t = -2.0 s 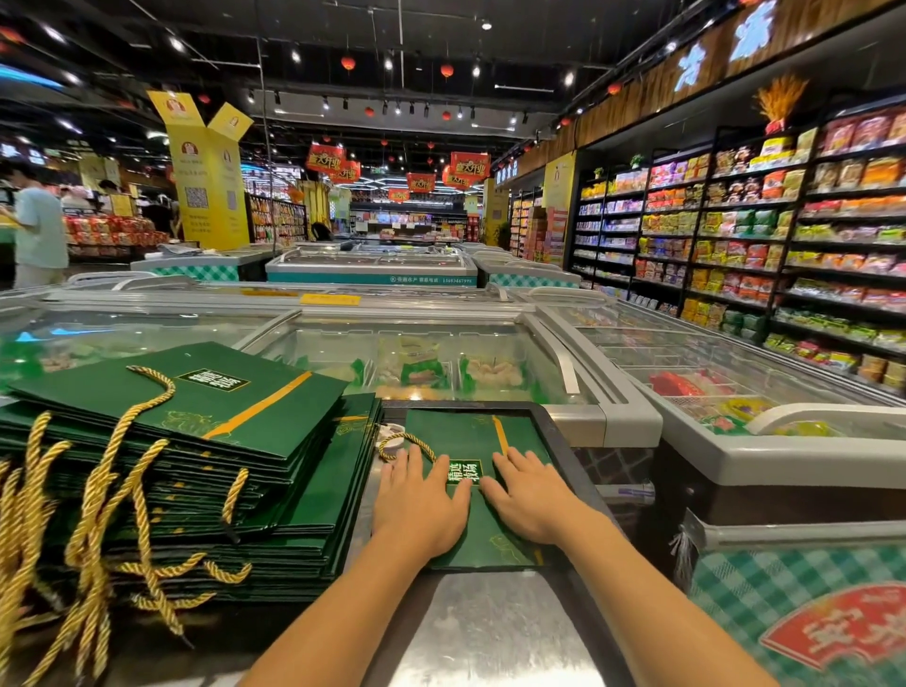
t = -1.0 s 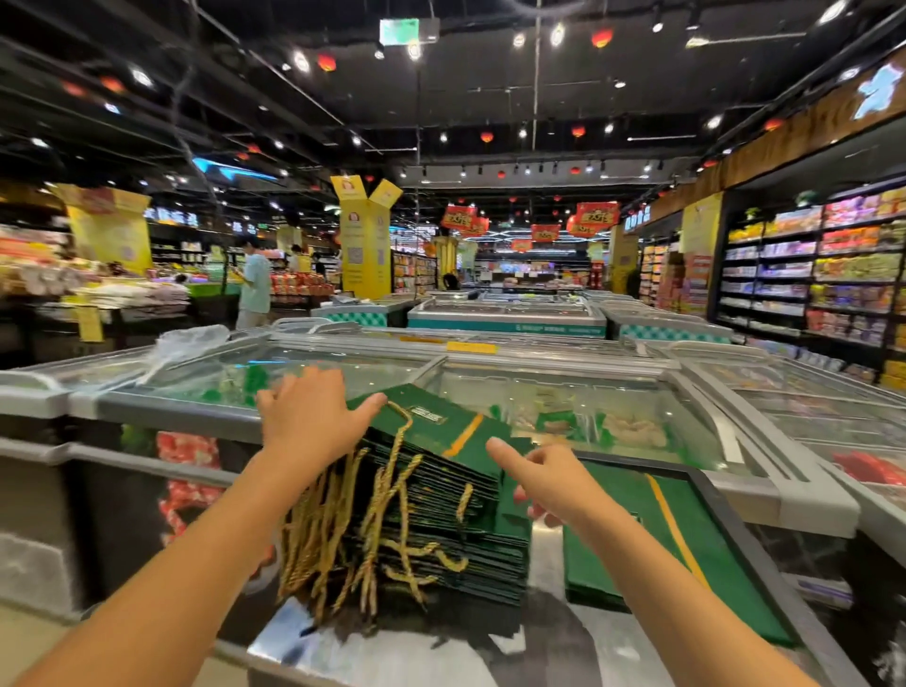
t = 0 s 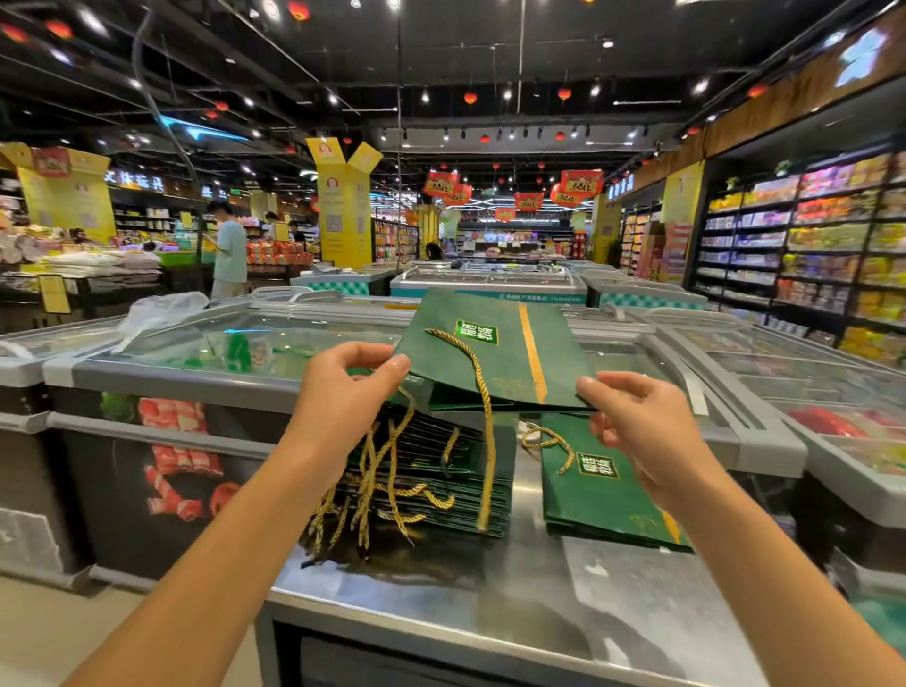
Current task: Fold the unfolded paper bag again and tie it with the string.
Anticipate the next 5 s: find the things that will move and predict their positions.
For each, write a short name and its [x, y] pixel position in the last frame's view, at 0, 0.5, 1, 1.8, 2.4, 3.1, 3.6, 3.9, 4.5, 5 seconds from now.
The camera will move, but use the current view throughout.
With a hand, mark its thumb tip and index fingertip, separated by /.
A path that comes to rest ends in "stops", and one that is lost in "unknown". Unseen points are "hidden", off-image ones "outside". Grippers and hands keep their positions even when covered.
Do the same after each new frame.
green paper bag with gold rope handles: [493, 351] [628, 472] [632, 524] [615, 516] [663, 623] [655, 621] [651, 622] [653, 621] [654, 617] [657, 614]
left hand: [403, 353]/[398, 351] [534, 517]/[526, 508] [550, 568]/[533, 553] [540, 569]/[535, 561] [545, 555]/[542, 528] [549, 545]/[555, 524] [554, 548]/[557, 529] [555, 550]/[563, 523] [547, 536]/[558, 500] [576, 506]/[580, 501]
right hand: [577, 384]/[588, 380] [734, 538]/[743, 526] [670, 605]/[675, 596] [605, 527]/[611, 540] [635, 549]/[635, 558] [582, 523]/[578, 524] [582, 518]/[574, 519] [580, 518]/[575, 518] [588, 513]/[575, 504] [590, 511]/[579, 498]

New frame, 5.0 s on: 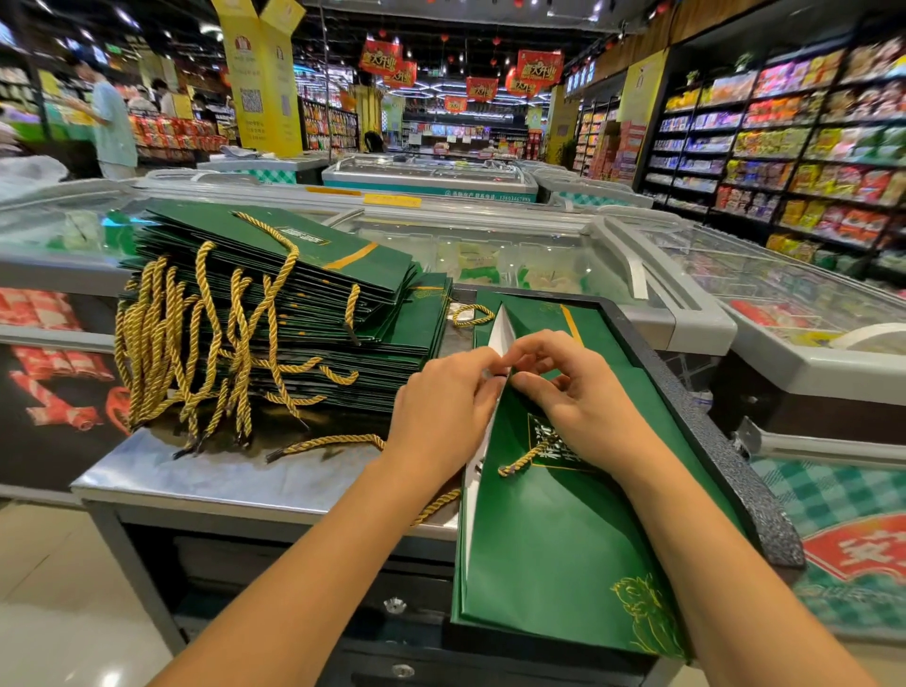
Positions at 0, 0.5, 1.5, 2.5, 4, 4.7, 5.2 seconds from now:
green paper bag with gold rope handles: [580, 479] [582, 480] [582, 470] [586, 470] [579, 449] [562, 473] [562, 467]
left hand: [501, 374]/[506, 370] [452, 380]/[450, 390] [488, 436]/[460, 386] [470, 430]/[466, 417] [461, 442]/[467, 414] [471, 466]/[480, 430] [466, 462]/[476, 438]
right hand: [516, 379]/[504, 364] [514, 382]/[501, 364] [549, 409]/[556, 415] [576, 405]/[578, 370] [668, 450]/[660, 437] [451, 348]/[471, 324] [471, 296]/[470, 309]

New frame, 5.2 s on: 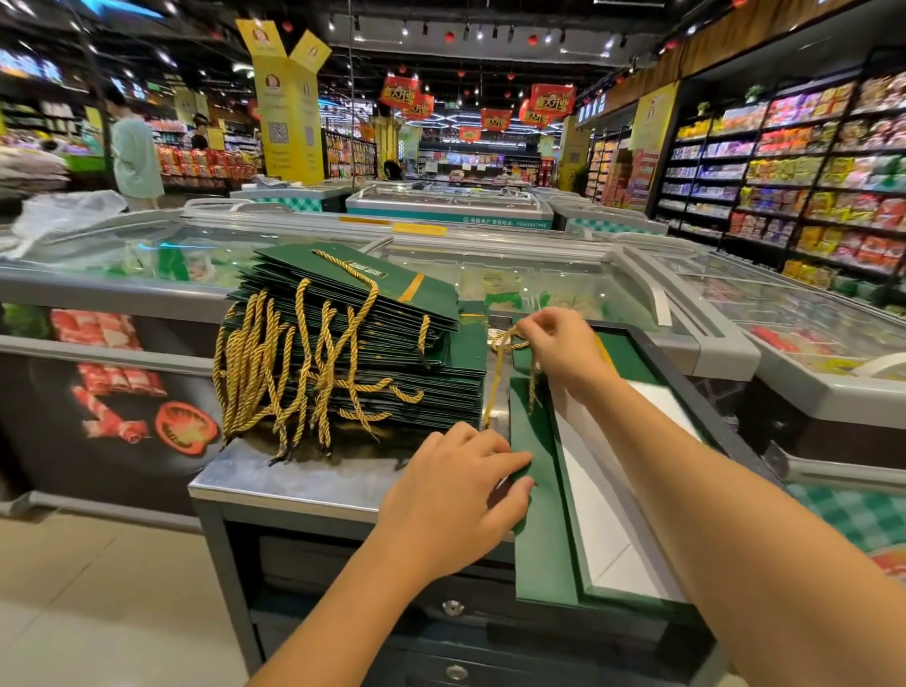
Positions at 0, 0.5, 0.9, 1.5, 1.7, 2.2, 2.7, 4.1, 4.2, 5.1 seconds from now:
green paper bag with gold rope handles: [609, 482] [632, 487] [635, 486] [619, 488] stops
left hand: [529, 474]/[530, 453] [530, 475]/[531, 449] [524, 477]/[530, 443] [510, 480]/[528, 437] [508, 481]/[526, 430] [513, 481]/[532, 432] [516, 480]/[522, 468] [536, 479]/[541, 466] [532, 478]/[538, 477] [545, 503]/[531, 443]
right hand: [517, 325]/[516, 337] [619, 351]/[603, 339] [623, 417]/[594, 403] [541, 469]/[534, 457] [552, 452]/[539, 448] [556, 462]/[554, 465] [559, 469]/[561, 462] [550, 477]/[537, 469] [550, 477]/[538, 470] [588, 421]/[583, 406]

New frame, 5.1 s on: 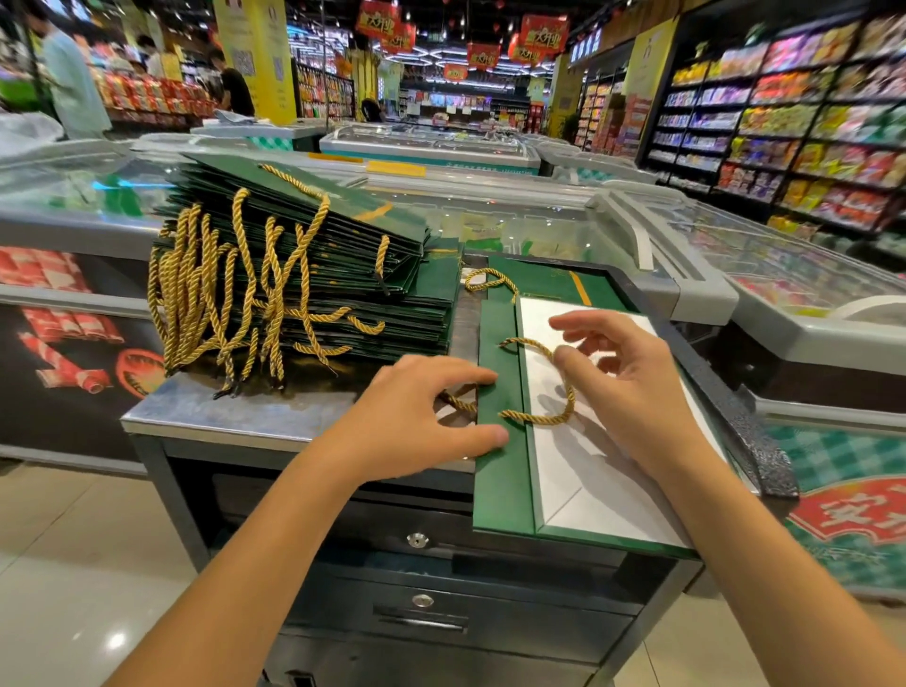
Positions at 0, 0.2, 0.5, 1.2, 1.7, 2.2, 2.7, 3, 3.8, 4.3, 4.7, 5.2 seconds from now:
green paper bag with gold rope handles: [587, 418] [591, 415] [593, 419] [611, 424] [619, 426] [618, 418] [675, 330] [737, 312] [637, 339] [617, 254] [600, 286] [583, 292]
left hand: [509, 430]/[498, 373] [515, 435]/[500, 374] [513, 431]/[501, 373] [511, 425]/[499, 369] [516, 426]/[502, 374] [513, 385]/[514, 371] [568, 222]/[597, 223] [604, 234]/[661, 262] [518, 356]/[509, 310] [554, 286]/[521, 256] [544, 315]/[512, 298] [562, 304]/[552, 279]
right hand: [558, 349]/[554, 332] [537, 364]/[580, 390] [562, 369]/[566, 389] [602, 297]/[584, 290] [625, 344]/[610, 330] [631, 402]/[622, 397] [676, 257]/[616, 315] [770, 165]/[608, 281] [700, 349]/[701, 332] [668, 307]/[668, 277] [645, 324]/[648, 303] [576, 307]/[597, 280]

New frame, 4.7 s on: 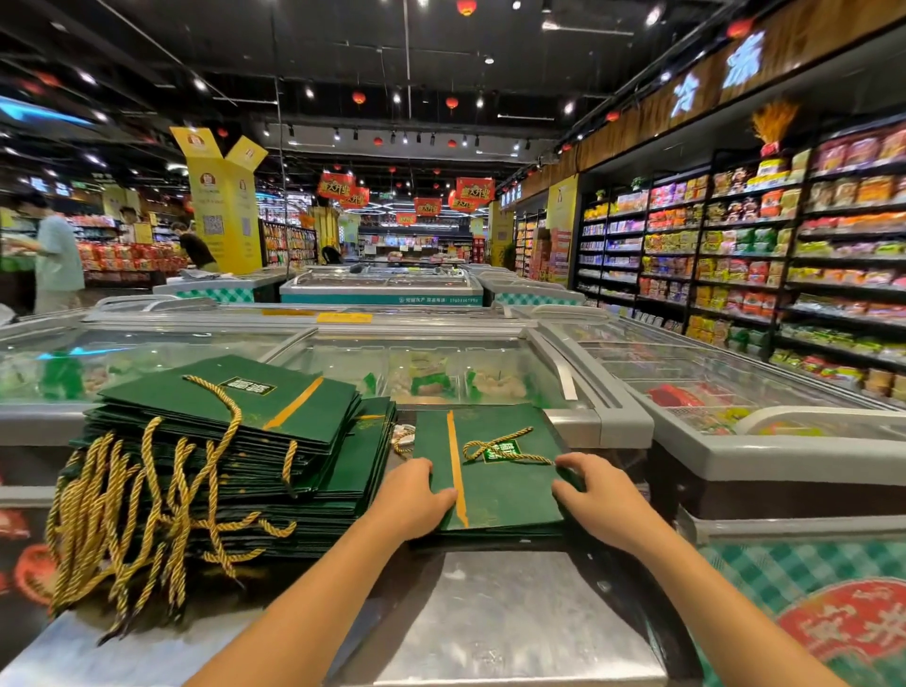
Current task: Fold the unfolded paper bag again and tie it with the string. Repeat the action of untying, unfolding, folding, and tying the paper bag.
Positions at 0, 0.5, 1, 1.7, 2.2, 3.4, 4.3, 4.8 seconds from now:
green paper bag with gold rope handles: [493, 465] [486, 463] [477, 460] [435, 480] stops
green paper bag with gold rope handles: [234, 392] [234, 392] [234, 392] [244, 396] [268, 342] [486, 505] [485, 521] [502, 586]
left hand: [459, 484]/[432, 464] [480, 464]/[472, 437] [476, 467]/[465, 460] [158, 385]/[107, 419] [153, 388]/[126, 383] [406, 555]/[398, 537] [406, 561]/[398, 537] [400, 561]/[396, 529]
right hand: [552, 482]/[555, 457] [492, 467]/[512, 433] [491, 460]/[505, 442] [288, 420]/[344, 445] [312, 397]/[317, 400] [560, 560]/[572, 530] [450, 524]/[456, 531] [491, 620]/[500, 639]

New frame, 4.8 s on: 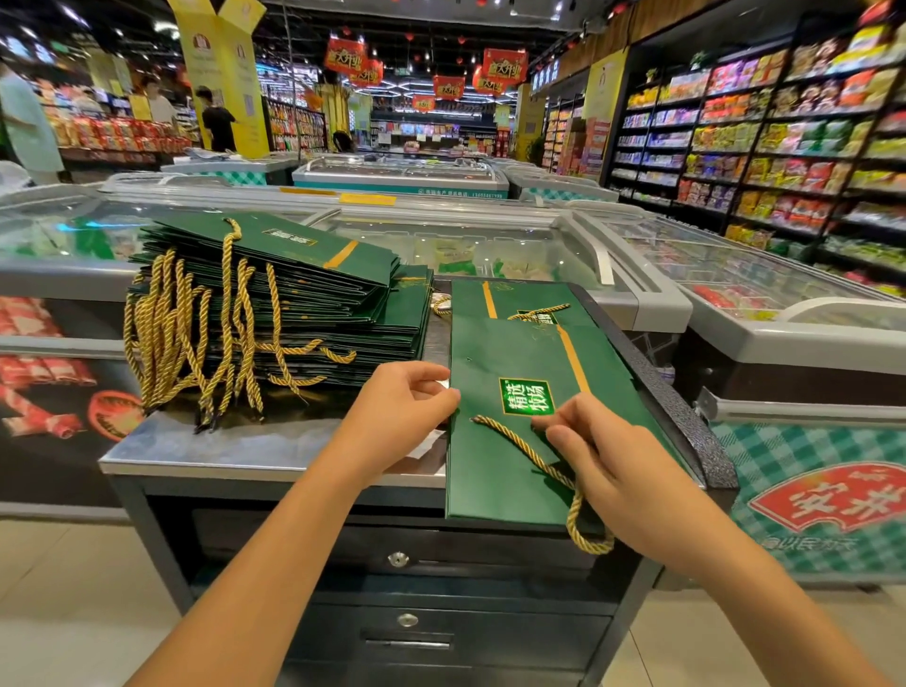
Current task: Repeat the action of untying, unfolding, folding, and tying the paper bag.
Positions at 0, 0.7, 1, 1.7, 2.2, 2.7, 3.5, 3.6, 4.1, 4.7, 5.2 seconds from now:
green paper bag with gold rope handles: [549, 418] [551, 451] [546, 452] [555, 449] [557, 446] [559, 441] [550, 443] [551, 440] [551, 442] [544, 436] [547, 406]
left hand: [455, 389]/[449, 366] [470, 396]/[461, 365] [447, 386]/[468, 365] [465, 378]/[460, 404] [475, 373]/[462, 380] [469, 350]/[472, 356] [475, 393]/[452, 386] [472, 390]/[457, 394] [474, 384]/[456, 391] [450, 376]/[442, 379] [436, 313]/[475, 309]
right hand: [550, 430]/[555, 447] [490, 354]/[485, 352] [495, 362]/[486, 357] [491, 360]/[483, 352] [498, 354]/[475, 348] [501, 354]/[480, 346] [532, 356]/[516, 332] [537, 345]/[528, 326] [572, 302]/[538, 333] [526, 364]/[524, 324] [542, 318]/[516, 327]

